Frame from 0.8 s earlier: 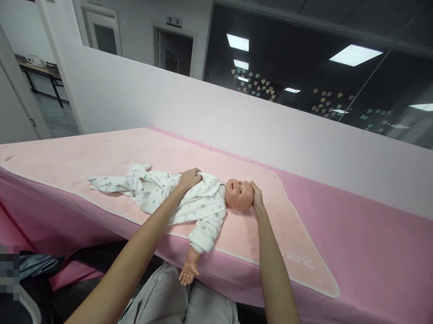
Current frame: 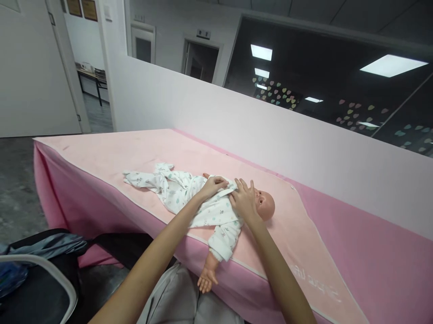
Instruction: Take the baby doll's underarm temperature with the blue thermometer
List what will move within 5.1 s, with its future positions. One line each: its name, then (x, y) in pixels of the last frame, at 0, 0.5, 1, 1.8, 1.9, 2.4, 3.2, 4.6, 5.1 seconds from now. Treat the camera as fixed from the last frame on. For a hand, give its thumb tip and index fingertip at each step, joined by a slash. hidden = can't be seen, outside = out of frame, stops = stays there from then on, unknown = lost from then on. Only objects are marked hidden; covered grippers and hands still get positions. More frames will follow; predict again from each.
blue-tipped thermometer: hidden hidden hidden (238, 179) (237, 179) (234, 180) (236, 184) (250, 229) (249, 225)
left hand: (229, 182)/(227, 184) (228, 180)/(226, 183) (227, 179)/(227, 181) (227, 181)/(227, 180) (226, 180)/(223, 181) (223, 177)/(223, 180) (225, 180)/(225, 181) (235, 196)/(237, 195) (233, 189)/(233, 191)
right hand: (232, 195)/(228, 197) (235, 186)/(232, 187) (233, 189)/(231, 190) (261, 182)/(257, 182) (259, 182)/(255, 183) (257, 190)/(254, 191) (258, 195)/(258, 191) (257, 232)/(257, 239) (235, 198)/(230, 187)

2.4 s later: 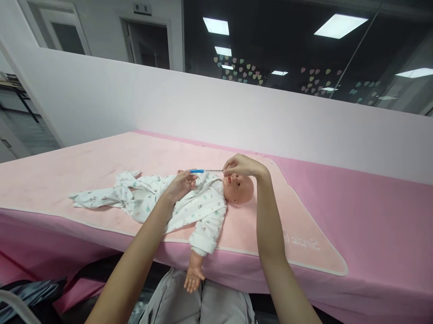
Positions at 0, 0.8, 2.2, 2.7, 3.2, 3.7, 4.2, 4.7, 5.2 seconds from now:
blue-tipped thermometer: (206, 171) (209, 174) (234, 214) stops
left hand: (192, 171)/(193, 174) (194, 174)/(196, 175) (210, 187)/(213, 185) (205, 180)/(208, 182) (207, 181)/(210, 181) (209, 184)/(211, 185) (209, 190)/(213, 186) (209, 188)/(211, 188) (206, 186)/(207, 184)
right hand: (227, 176)/(225, 177) (230, 180)/(229, 177) (239, 216)/(240, 222) (210, 189)/(202, 179) (213, 188)/(210, 181) (212, 185)/(215, 177) (214, 187)/(212, 180) (215, 187)/(209, 181) (213, 190)/(207, 182)

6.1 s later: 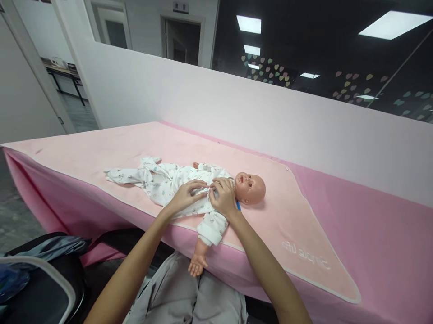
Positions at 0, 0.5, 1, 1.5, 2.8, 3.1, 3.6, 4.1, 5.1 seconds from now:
left hand: (207, 193)/(209, 188) (205, 196)/(208, 186) (205, 194)/(208, 185) (205, 191)/(210, 187) (205, 191)/(207, 192) (204, 190)/(206, 192) (202, 187)/(205, 186) (191, 196)/(195, 190) (187, 193)/(194, 191)
right hand: (212, 190)/(209, 189) (212, 192)/(207, 191) (211, 189)/(209, 189) (211, 188)/(209, 189) (210, 187)/(209, 188) (207, 191)/(208, 187) (208, 191)/(206, 189) (197, 193)/(195, 189) (198, 190)/(197, 192)

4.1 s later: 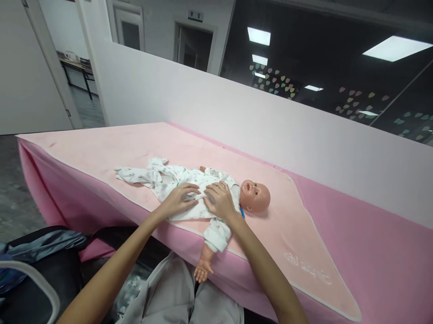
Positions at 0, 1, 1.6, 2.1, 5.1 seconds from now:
left hand: (200, 200)/(202, 194) (195, 197)/(201, 195) (196, 196)/(201, 196) (195, 191)/(197, 191) unknown
right hand: (205, 197)/(204, 194) (206, 195)/(204, 196) (207, 192)/(205, 194) (207, 192)/(206, 193) (220, 185)/(217, 191)

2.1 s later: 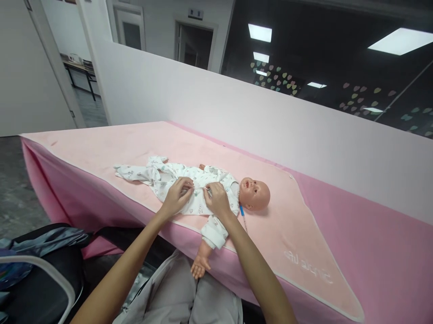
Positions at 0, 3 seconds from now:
right hand: (205, 189)/(204, 190) (218, 182)/(216, 188)

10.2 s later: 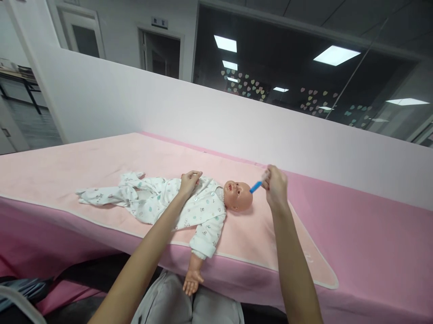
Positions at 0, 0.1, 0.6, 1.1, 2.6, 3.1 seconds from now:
blue-tipped thermometer: (260, 184) (230, 176) (217, 171) (218, 171) (243, 220) hidden
left hand: (203, 173)/(202, 176) (199, 171)/(198, 175) (197, 171)/(196, 174) (197, 172)/(196, 175) (214, 197)/(216, 194) (213, 195)/(214, 194)
right hand: (265, 170)/(267, 180) (249, 159)/(255, 167) (228, 161)/(233, 164) (232, 163)/(237, 166) (252, 219)/(252, 224) (218, 194)/(213, 192)

